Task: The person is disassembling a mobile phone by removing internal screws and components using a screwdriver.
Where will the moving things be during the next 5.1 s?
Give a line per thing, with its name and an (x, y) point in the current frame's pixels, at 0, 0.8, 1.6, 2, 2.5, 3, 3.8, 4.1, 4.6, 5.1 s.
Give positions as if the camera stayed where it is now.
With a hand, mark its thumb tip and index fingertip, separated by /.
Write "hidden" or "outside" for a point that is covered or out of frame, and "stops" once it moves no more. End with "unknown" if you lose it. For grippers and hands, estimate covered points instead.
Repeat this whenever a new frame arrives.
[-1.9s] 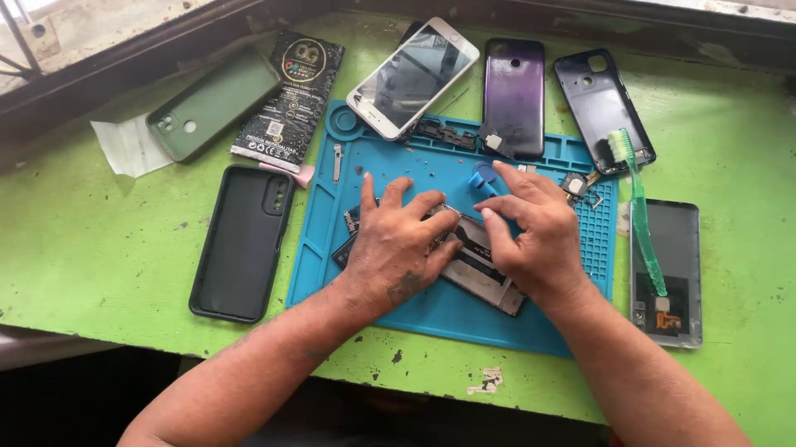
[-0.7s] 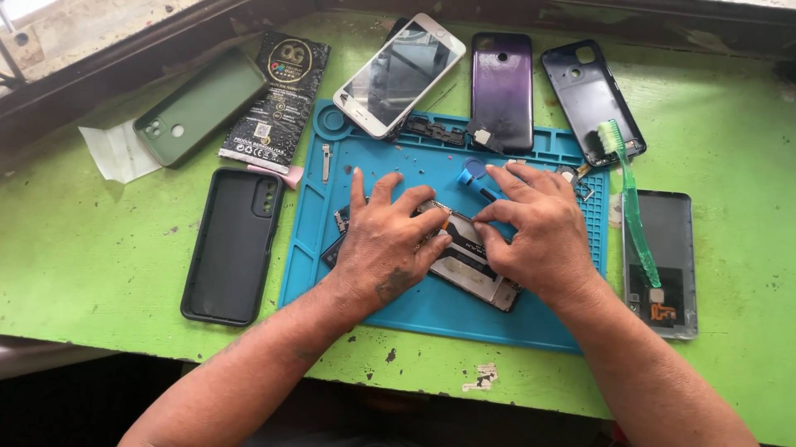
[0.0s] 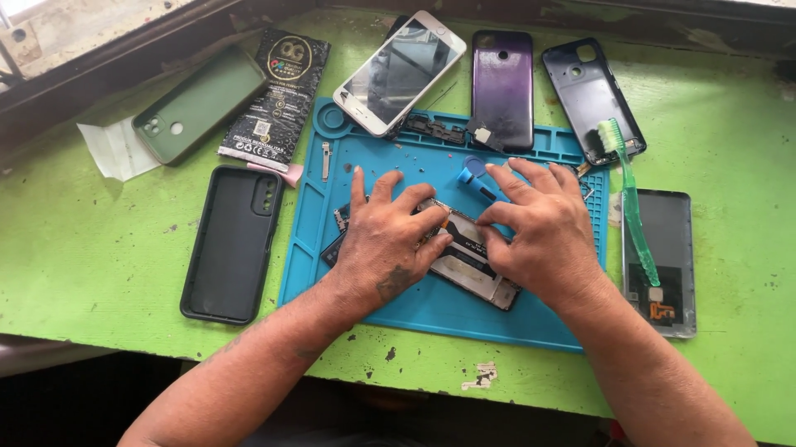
thin black tweezers: hidden hidden (541, 257) (541, 257) (541, 257) (541, 257) (536, 251) (535, 249) (561, 257) (516, 281)
left hand: (449, 236)/(438, 222) (448, 236)/(436, 224) (450, 237)/(441, 219) (445, 235)/(440, 218) (446, 234)/(439, 217) (448, 233)/(443, 216) (449, 234)/(449, 200) (447, 234)/(449, 197) (449, 233)/(447, 197) (481, 277)/(480, 260)
right hand: (480, 226)/(484, 224) (501, 237)/(506, 235) (529, 184)/(529, 182) (574, 198)/(566, 205) (560, 257)/(559, 249) (549, 261)/(551, 251) (546, 253)/(556, 261) (544, 255)/(551, 261) (569, 259)/(573, 263) (534, 293)/(537, 291)

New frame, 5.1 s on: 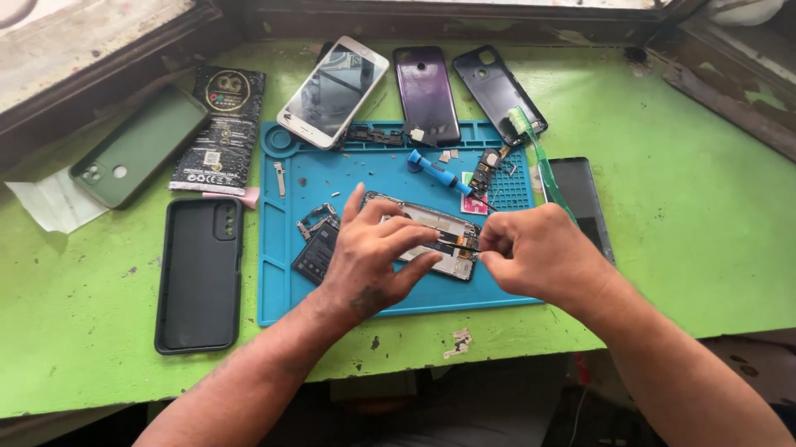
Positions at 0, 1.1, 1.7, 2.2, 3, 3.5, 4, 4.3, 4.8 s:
thin black tweezers: (470, 248) (418, 174) (436, 170) (430, 174) (423, 181) stops
left hand: (441, 254)/(438, 239) (399, 201)/(400, 202) (399, 224)/(401, 199) (406, 228)/(403, 205) stops
right hand: (487, 259)/(489, 257) (407, 183)/(405, 173) (435, 168)/(436, 159) (427, 176)/(425, 167) (422, 181)/(419, 174) stops

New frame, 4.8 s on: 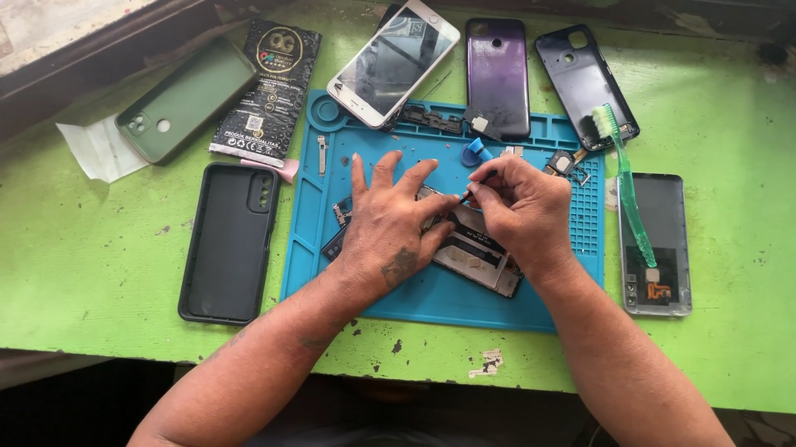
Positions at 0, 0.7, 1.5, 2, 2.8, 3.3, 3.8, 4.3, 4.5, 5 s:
thin black tweezers: (479, 186) (485, 191) (489, 198) (499, 201) (519, 214) (531, 217) (546, 224) (550, 227) stops
right hand: (474, 183)/(474, 178) (483, 188)/(479, 182) (486, 195)/(484, 194) (493, 200)/(494, 200) (510, 210)/(514, 212) (523, 214)/(527, 216) (533, 217)/(540, 220) (542, 220)/(548, 223) (543, 223)/(549, 224) (550, 225)/(553, 227)

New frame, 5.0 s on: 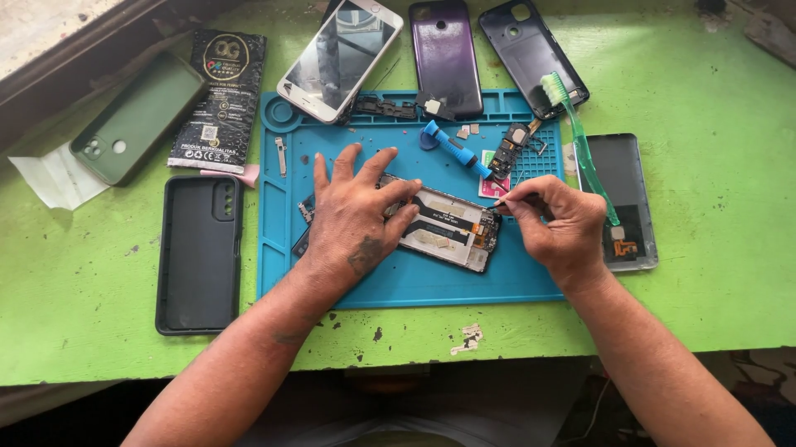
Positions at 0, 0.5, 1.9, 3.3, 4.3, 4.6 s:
thin black tweezers: (511, 201) (513, 201) (535, 174) (466, 146) stops
black phone battery: (301, 245) (301, 245) (301, 245) (301, 245) (309, 258) (313, 250)
left hand: (414, 208)/(414, 193) (414, 207)/(414, 193) (365, 178)/(381, 158) (229, 177)/(217, 103) (231, 175)/(198, 104) (223, 176)/(191, 103)
right hand: (510, 196)/(513, 199) (512, 198)/(514, 198) (531, 170)/(534, 152) (374, 216)/(378, 195) (329, 266)/(341, 222) (340, 234)/(340, 212)

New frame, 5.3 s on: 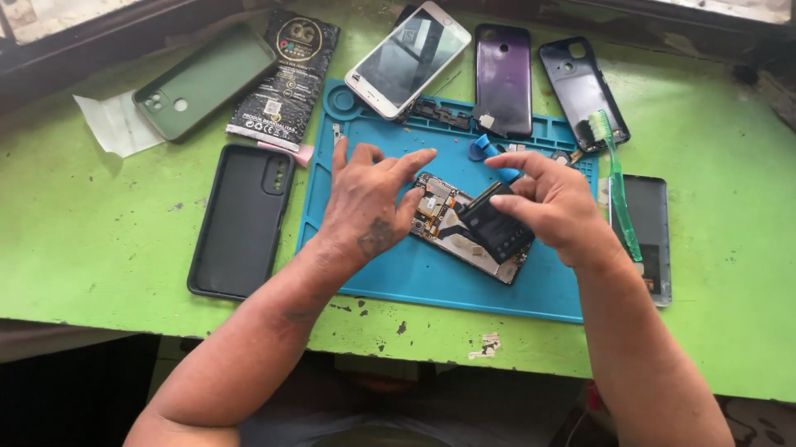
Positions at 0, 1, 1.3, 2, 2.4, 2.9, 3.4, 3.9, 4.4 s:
black phone battery: (496, 223) (477, 236) (477, 233) (474, 236) (474, 236) (475, 237) (473, 231) stops
right hand: (498, 203)/(496, 163) (470, 220)/(471, 174) (468, 246)/(472, 189) (458, 259)/(465, 207) (459, 259)/(464, 213) (482, 267)/(488, 225) (475, 261)/(479, 232) (471, 255)/(473, 233) (467, 264)/(467, 220)

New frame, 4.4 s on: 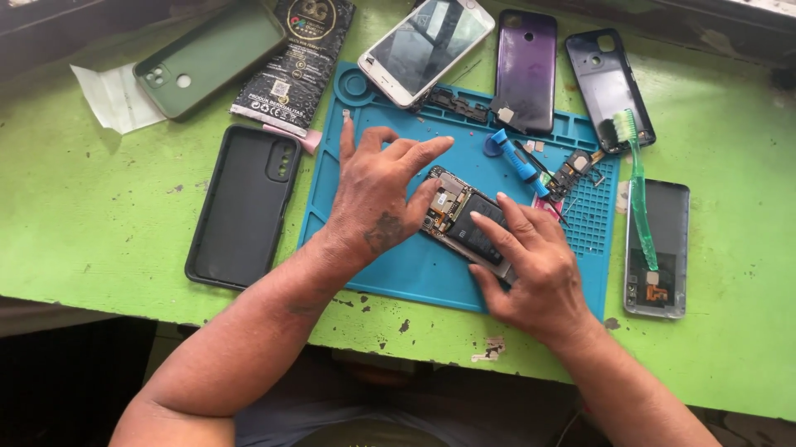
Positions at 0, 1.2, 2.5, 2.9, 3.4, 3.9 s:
opened phone with exposed circuit board: (471, 225) (471, 245) (461, 242) stops
black phone battery: (479, 228) (476, 249) (462, 248) stops
left hand: (435, 184)/(451, 141) (422, 209)/(446, 143) (439, 190)/(440, 184) (456, 222)/(465, 203) (454, 227)/(465, 199) (451, 227)/(448, 213)
right hand: (473, 261)/(477, 216) (458, 283)/(495, 225) (473, 237)/(478, 224) (497, 193)/(488, 186) (493, 206)/(488, 197) (472, 239)/(482, 221)

